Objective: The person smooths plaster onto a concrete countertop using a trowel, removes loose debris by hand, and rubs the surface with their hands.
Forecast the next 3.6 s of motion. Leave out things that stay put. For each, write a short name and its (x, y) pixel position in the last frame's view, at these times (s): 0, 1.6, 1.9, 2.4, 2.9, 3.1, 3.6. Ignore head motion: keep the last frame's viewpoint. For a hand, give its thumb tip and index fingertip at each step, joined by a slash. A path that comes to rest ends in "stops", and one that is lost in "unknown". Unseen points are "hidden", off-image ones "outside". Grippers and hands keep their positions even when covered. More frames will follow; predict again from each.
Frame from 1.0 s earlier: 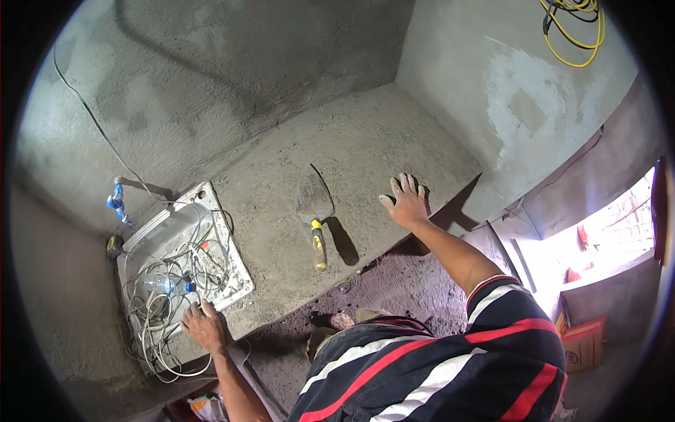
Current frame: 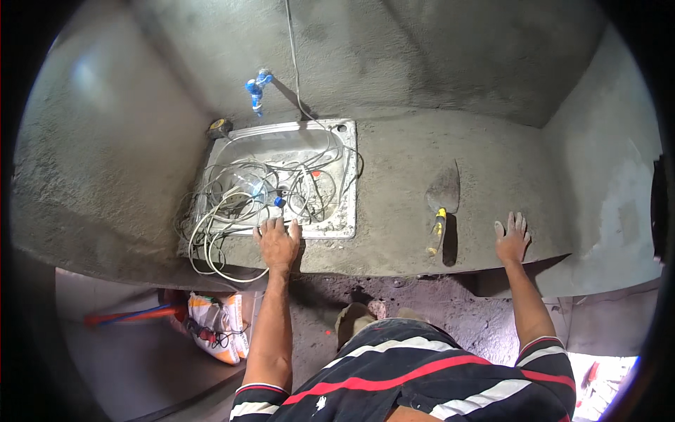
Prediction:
left hand: (294, 223)/(282, 220) (297, 223)/(284, 221) (297, 222)/(285, 220) (299, 222)/(286, 221) (296, 220)/(279, 212) (263, 193)/(249, 186) (226, 136)/(210, 136)

